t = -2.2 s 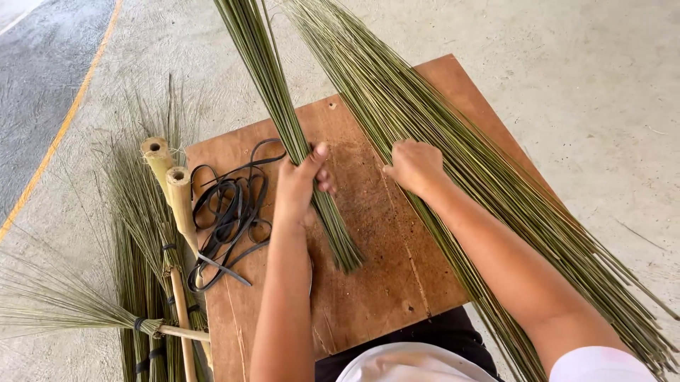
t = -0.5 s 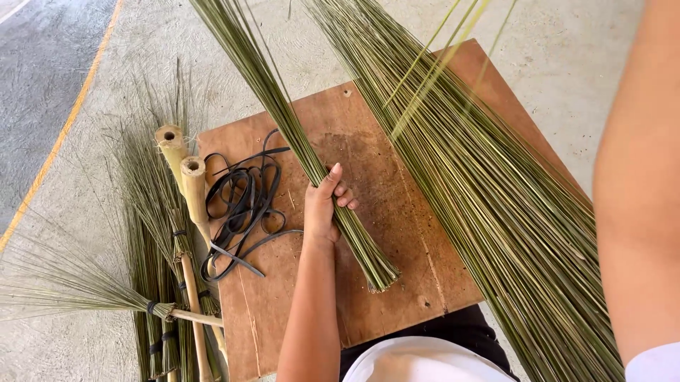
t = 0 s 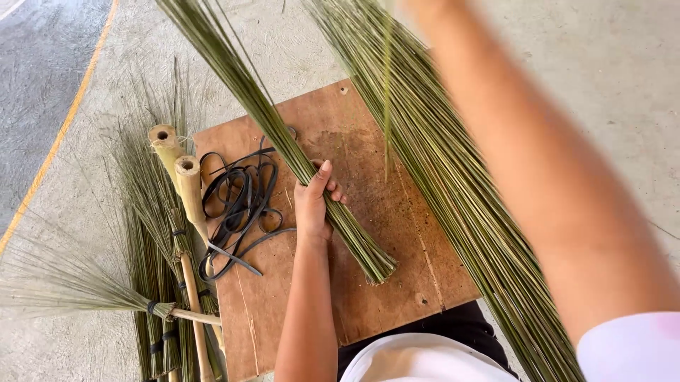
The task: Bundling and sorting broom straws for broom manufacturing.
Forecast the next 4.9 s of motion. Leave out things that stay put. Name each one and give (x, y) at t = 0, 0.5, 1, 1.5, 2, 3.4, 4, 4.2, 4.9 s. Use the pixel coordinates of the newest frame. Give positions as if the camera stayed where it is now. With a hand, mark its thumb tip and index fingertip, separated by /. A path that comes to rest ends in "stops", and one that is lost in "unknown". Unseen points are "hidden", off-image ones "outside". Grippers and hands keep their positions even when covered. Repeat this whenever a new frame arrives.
bundle of green broom straws: (274, 127) (262, 130) (302, 134) (308, 136) (337, 137) (317, 138) (328, 138) (336, 137) (291, 50)
small bunch of green straws: (388, 69) (345, 87) (315, 111) hidden hidden hidden hidden hidden hidden
small bunch of green straws: hidden hidden hidden (414, 154) (392, 130) hidden hidden hidden hidden
small bunch of green straws: hidden hidden hidden hidden hidden (414, 163) (415, 147) (389, 147) hidden
left hand: (325, 165)/(323, 171) (325, 170)/(322, 167) (347, 172)/(345, 171) (348, 169)/(346, 179) (375, 179)/(385, 174) (351, 167)/(348, 177) (363, 171)/(366, 173) (372, 172)/(379, 168) (302, 19)/(277, 10)
right hand: outside (317, 50)/(317, 65) (320, 134)/(324, 144) (405, 137)/(417, 144) (362, 56)/(356, 56) (407, 152)/(412, 152) (386, 97)/(396, 110) (357, 84)/(364, 91) (310, 168)/(304, 128)

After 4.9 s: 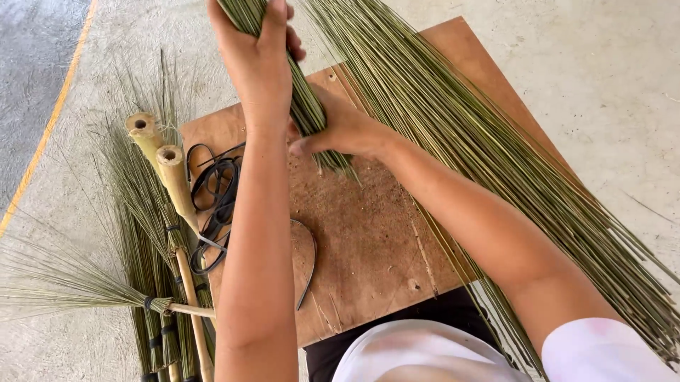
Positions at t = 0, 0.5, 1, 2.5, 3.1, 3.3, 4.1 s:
bundle of green broom straws: (271, 37) (293, 76) (280, 63) (269, 50) (265, 55) (253, 52) (256, 67)
left hand: (280, 4)/outside (335, 91)/(323, 94) (320, 68)/(309, 76) (321, 97)/(311, 111) (325, 109)/(321, 113) (325, 104)/(324, 102) (327, 113)/(322, 117)
right hand: (295, 158)/(290, 118) (309, 160)/(305, 97) (291, 150)/(299, 137) (301, 156)/(304, 130) (303, 159)/(304, 120) (305, 159)/(299, 123) (381, 159)/(396, 163)

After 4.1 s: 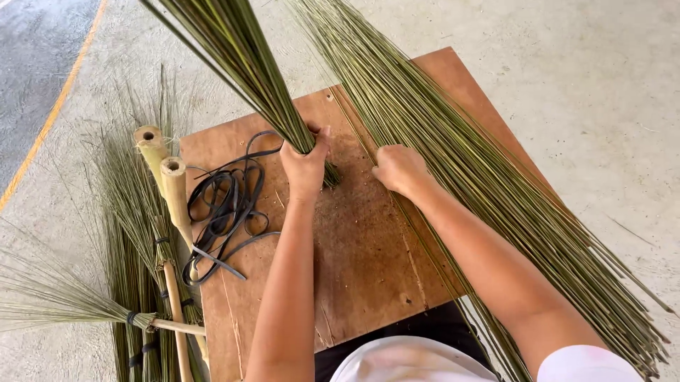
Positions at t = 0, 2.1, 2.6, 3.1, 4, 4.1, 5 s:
bundle of green broom straws: (259, 83) (278, 94) (302, 99) (278, 98) (280, 94) (286, 95) (279, 82)
small bunch of green straws: (382, 175) hidden (319, 84) hidden hidden hidden hidden
left hand: (326, 129)/(320, 132) (339, 134)/(331, 122) (345, 135)/(339, 138) (336, 130)/(325, 147) (343, 138)/(335, 128) (347, 139)/(337, 142) (330, 133)/(319, 121)

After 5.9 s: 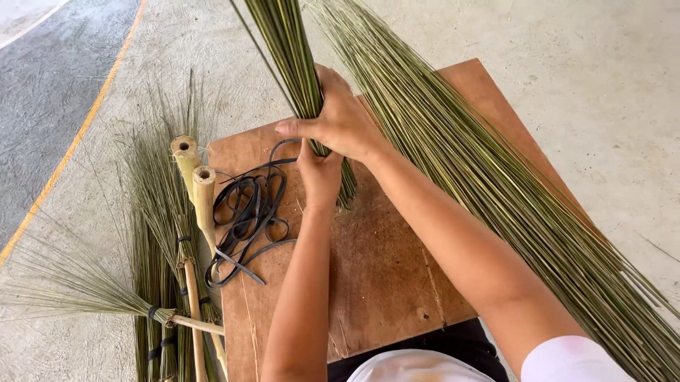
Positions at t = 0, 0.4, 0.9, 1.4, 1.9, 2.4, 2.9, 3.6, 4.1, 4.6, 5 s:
bundle of green broom straws: (299, 80) (311, 81) (312, 83) (299, 90) (315, 89) (313, 89) (312, 111) (304, 133) (317, 128) (324, 132) (315, 131)
left hand: (341, 139)/(329, 126) (354, 161)/(339, 145) (354, 166)/(343, 150) (356, 169)/(341, 150) (357, 163)/(344, 146) (355, 166)/(346, 152) (280, 212)/(342, 163) (346, 170)/(351, 168) (358, 179)/(351, 184) (364, 168)/(357, 177) (343, 203)/(372, 183)
right hand: (278, 129)/(295, 86) (294, 126)/(296, 125) (298, 139)/(305, 132) (294, 160)/(294, 153) (299, 154)/(300, 148) (300, 156)/(302, 151) (338, 208)/(336, 210) (367, 263)/(355, 261) (372, 266)/(351, 261) (356, 257)/(356, 235) (383, 282)/(372, 276)

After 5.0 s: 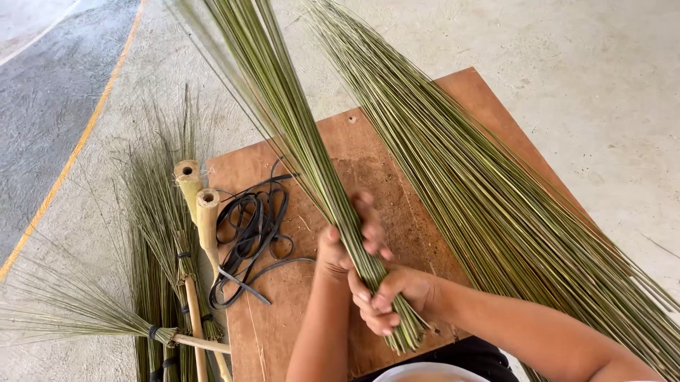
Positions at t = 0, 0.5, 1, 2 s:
bundle of green broom straws: (308, 154) (323, 156) (329, 158) (323, 157)
left hand: (338, 226)/(366, 204) (363, 204)/(360, 205) (364, 205)/(364, 197) (359, 197)/(356, 195)
right hand: (380, 304)/(369, 298) (372, 279)/(362, 280) (359, 272)/(354, 275) (356, 259)/(351, 270)

